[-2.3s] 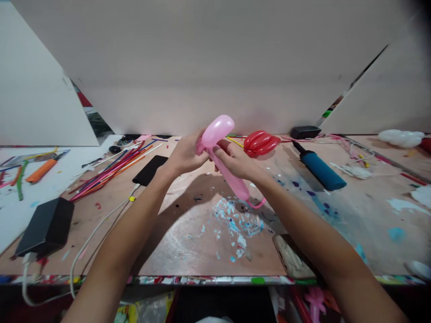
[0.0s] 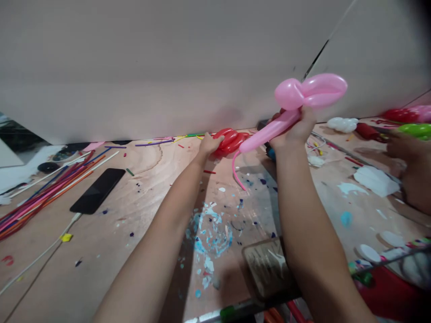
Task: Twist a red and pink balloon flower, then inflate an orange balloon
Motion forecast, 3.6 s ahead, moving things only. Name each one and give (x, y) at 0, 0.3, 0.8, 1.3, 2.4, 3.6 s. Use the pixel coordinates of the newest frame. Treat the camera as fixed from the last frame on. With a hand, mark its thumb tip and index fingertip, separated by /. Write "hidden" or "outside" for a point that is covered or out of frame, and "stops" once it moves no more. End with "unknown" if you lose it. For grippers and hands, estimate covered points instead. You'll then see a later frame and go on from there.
pink twisting balloon: (296, 102) (270, 105) (208, 120) (186, 125) (189, 124) (169, 134)
red balloon flower: (228, 142) (208, 133) (170, 88) (211, 101) (162, 163) (121, 95)
left hand: (226, 137)/(215, 133) (200, 123)/(200, 124) (138, 101)/(172, 110) (188, 145)/(191, 146) (169, 141)/(172, 143) (145, 124)/(153, 128)
right hand: (301, 105)/(291, 109) (271, 106)/(266, 109) (207, 118)/(199, 127) (184, 133)/(186, 141) (184, 125)/(185, 132) (186, 145)/(182, 121)

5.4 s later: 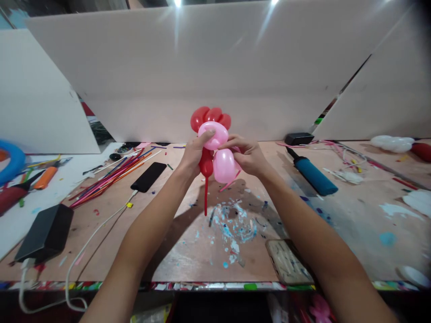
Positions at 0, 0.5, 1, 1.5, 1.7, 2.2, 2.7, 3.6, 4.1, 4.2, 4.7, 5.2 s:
pink twisting balloon: (219, 151) (224, 142) (223, 155) (221, 155) (221, 151) (222, 148) (243, 169) (222, 149) (228, 144) (229, 143) (229, 142) (234, 155)
red balloon flower: hidden (197, 122) (208, 122) (220, 102) (218, 104) (212, 101) (223, 101) (198, 109) (187, 95) (183, 95) (171, 101) (185, 101)
right hand: (223, 154)/(222, 151) (229, 143)/(233, 130) (227, 143)/(225, 142) (223, 143)/(218, 143) (226, 143)/(218, 137) (220, 157)/(215, 138) (226, 143)/(220, 133) (240, 138)/(238, 132) (225, 145)/(227, 138) (233, 132)/(234, 138) (243, 123)/(226, 133) (238, 155)/(244, 120)

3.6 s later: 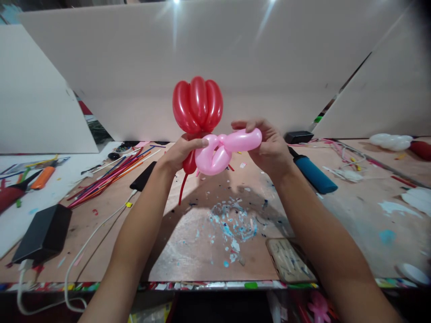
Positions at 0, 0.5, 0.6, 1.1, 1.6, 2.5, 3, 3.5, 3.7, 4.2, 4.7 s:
pink twisting balloon: (222, 148) (228, 142) (230, 141) (229, 141) (235, 154) (241, 113) (243, 104) (224, 136) (226, 137) (222, 139) (226, 141)
red balloon flower: (197, 107) (186, 93) (183, 92) (171, 98) (185, 99) (179, 98) (217, 120) (220, 113) (215, 140) (211, 146) (220, 150)
left hand: (210, 143)/(214, 135) (221, 152)/(218, 140) (218, 152)/(218, 139) (211, 156)/(215, 140) (214, 157)/(221, 146) (218, 132)/(215, 136) (212, 130)/(207, 137) (219, 151)/(221, 138) (213, 146)/(206, 125) (209, 136)/(206, 120) (228, 158)/(224, 129)
right hand: (241, 136)/(238, 130) (225, 144)/(227, 137) (234, 130)/(235, 136) (244, 121)/(227, 131) (239, 154)/(245, 118) (241, 129)/(240, 123) (250, 131)/(243, 123) (226, 140)/(228, 131) (229, 139)/(229, 130) (223, 143)/(226, 134) (224, 141)/(234, 135)

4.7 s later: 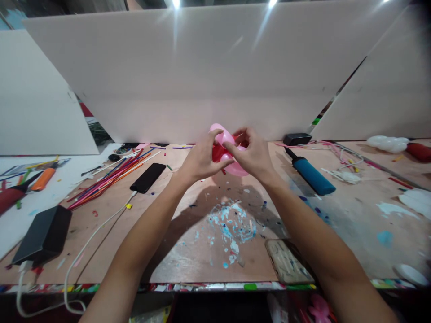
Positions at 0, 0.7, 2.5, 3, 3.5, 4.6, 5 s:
pink twisting balloon: (226, 144) (224, 131) (235, 169) (244, 179) (259, 184) (244, 153) (239, 128)
red balloon flower: (220, 152) (213, 130) (281, 121) (261, 130) (258, 119) (208, 111) (227, 131)
left hand: (227, 159)/(224, 132) (237, 175)/(236, 135) (222, 142)/(229, 142) (224, 146)/(223, 148) (231, 150)/(227, 158) (196, 134)/(197, 135) (207, 144)/(210, 145)
right hand: (224, 143)/(233, 138) (232, 141)/(229, 134) (228, 136)/(228, 153) (220, 153)/(225, 158) (222, 152)/(229, 168) (218, 155)/(214, 140) (221, 153)/(226, 156)

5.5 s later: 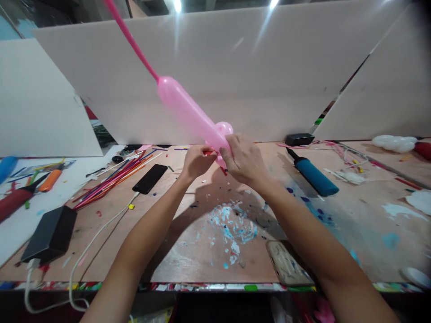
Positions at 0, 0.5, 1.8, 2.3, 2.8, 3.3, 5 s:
pink twisting balloon: (205, 127) (201, 137) (229, 146) (252, 137) (281, 145) (232, 168) (235, 202)
red balloon flower: (210, 153) (236, 124) (232, 194) (227, 192) (231, 193) (222, 168) (224, 133)
left hand: (217, 153)/(215, 160) (213, 145)/(211, 151) (217, 182)/(207, 183) (214, 188)/(206, 180) (224, 183)/(217, 179) (219, 170)/(218, 166) (215, 151)/(217, 159)
right hand: (222, 147)/(221, 144) (218, 152)/(212, 135) (224, 177)/(213, 177) (226, 173)/(219, 172) (230, 179)/(231, 176) (226, 173)/(226, 163) (217, 158)/(215, 162)

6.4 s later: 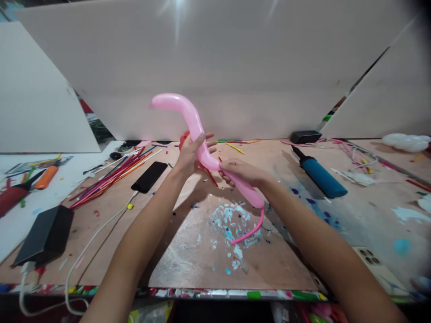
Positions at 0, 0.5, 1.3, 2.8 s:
pink twisting balloon: (204, 153) (216, 152) (227, 143) (208, 137)
left hand: (208, 131)/(208, 131) (185, 139)/(166, 115) unknown
right hand: (218, 164)/(223, 175) (245, 162)/(250, 171) (227, 146)/(227, 145) (217, 159)/(218, 154)

